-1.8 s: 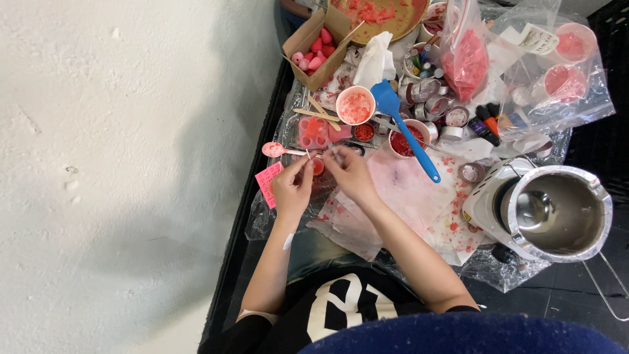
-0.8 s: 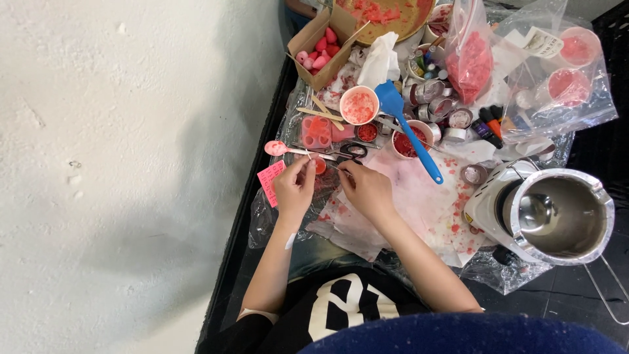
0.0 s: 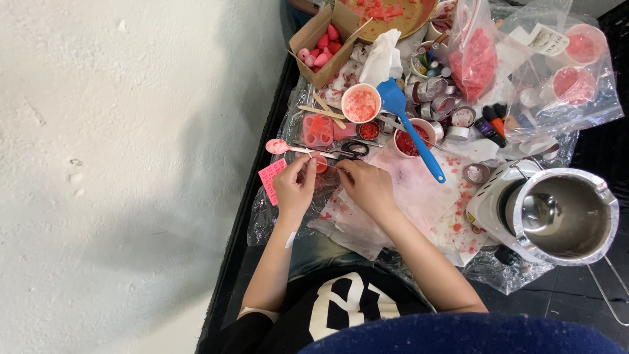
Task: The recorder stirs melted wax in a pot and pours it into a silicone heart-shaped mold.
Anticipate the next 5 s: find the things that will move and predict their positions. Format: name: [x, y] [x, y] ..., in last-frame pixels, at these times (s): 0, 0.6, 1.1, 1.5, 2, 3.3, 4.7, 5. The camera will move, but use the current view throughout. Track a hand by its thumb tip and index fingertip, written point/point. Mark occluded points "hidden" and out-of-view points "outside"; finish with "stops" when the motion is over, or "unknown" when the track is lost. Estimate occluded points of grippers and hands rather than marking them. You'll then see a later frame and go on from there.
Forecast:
right hand: [341, 173]/[340, 168] [331, 185]/[335, 183] [330, 182]/[334, 180] [328, 180]/[332, 178] [327, 180]/[332, 177] [336, 174]/[338, 171] [343, 173]/[345, 169] [345, 174]/[347, 170]

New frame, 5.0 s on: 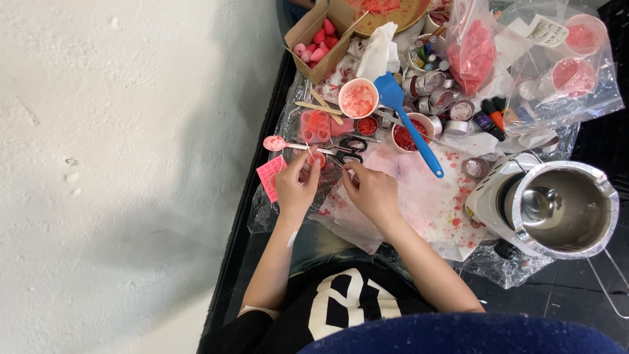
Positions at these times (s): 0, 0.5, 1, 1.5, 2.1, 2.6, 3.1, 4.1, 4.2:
thin metal needle tool: [336, 163] [341, 169] [380, 181] [384, 178] [582, 236] [596, 224] [589, 217] stops
left hand: [317, 162]/[314, 146] [340, 197]/[314, 175] [369, 185]/[370, 176] [375, 185]/[376, 179] [515, 200]/[524, 182] [576, 217]/[596, 208] [562, 198]/[559, 195] [553, 195]/[560, 196] [554, 196]/[559, 197]
right hand: [344, 173]/[346, 169] [351, 180]/[353, 175] [387, 192]/[380, 190] [393, 190]/[387, 187] [582, 250]/[580, 244] [607, 239]/[612, 233] [606, 241]/[604, 235] [606, 241]/[609, 233] [605, 241]/[609, 233]

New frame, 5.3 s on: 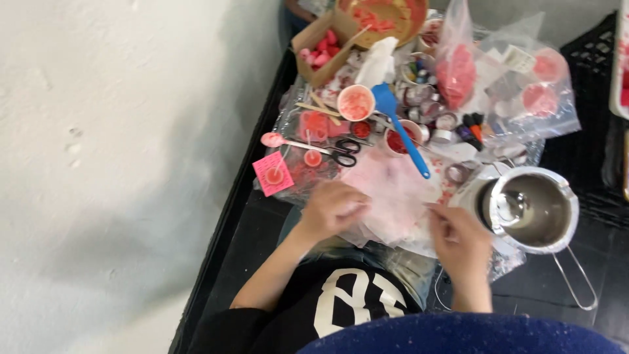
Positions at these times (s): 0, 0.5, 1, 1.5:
thin metal needle tool: [421, 204] [356, 189] stops
left hand: [365, 207]/[363, 198] [268, 173]/[266, 161] [280, 175]/[272, 158] [275, 179]/[268, 162]
right hand: [434, 216]/[434, 207] [367, 195]/[367, 190] [372, 194]/[371, 188] [373, 194]/[371, 188]

